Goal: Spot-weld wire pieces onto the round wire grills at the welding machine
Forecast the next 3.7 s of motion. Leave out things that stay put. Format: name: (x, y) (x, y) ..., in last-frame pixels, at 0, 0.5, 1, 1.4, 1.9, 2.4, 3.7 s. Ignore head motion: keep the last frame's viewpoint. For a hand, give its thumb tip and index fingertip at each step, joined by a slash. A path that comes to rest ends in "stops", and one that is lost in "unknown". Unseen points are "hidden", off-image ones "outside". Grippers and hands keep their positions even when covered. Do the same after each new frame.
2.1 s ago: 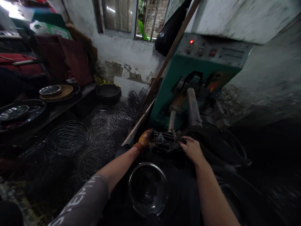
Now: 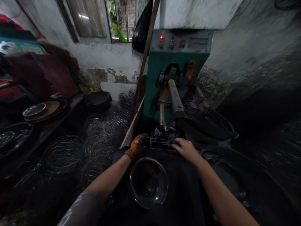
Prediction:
round wire grill: (159, 143) (158, 136) (159, 133) (165, 134) (168, 136) (159, 135) (165, 136)
right hand: (171, 144)/(172, 144) (169, 133)/(168, 133) (169, 131)/(169, 131) (184, 132)/(184, 131) (180, 136)/(179, 136) (170, 132)/(167, 131) (177, 136)/(174, 134)

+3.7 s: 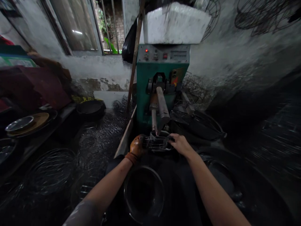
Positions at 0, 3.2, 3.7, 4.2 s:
round wire grill: (158, 143) (151, 142) (151, 141) (161, 142)
right hand: (169, 141)/(166, 140) (160, 135)/(159, 136) (161, 137)/(159, 136) unknown

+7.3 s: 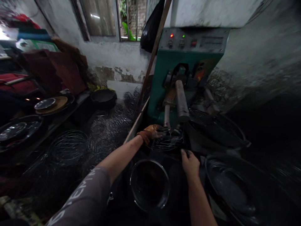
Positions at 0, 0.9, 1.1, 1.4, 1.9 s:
round wire grill: (168, 139) (168, 139) (168, 141) (166, 139) (162, 142)
left hand: (165, 136)/(164, 133) (166, 136)/(165, 133) (165, 136)/(165, 133) (165, 138)/(165, 136) (154, 139)/(154, 136)
right hand: (182, 149)/(181, 152) (181, 150)/(181, 152) (181, 150)/(181, 153) (183, 149)/(183, 153) (178, 134)/(176, 138)

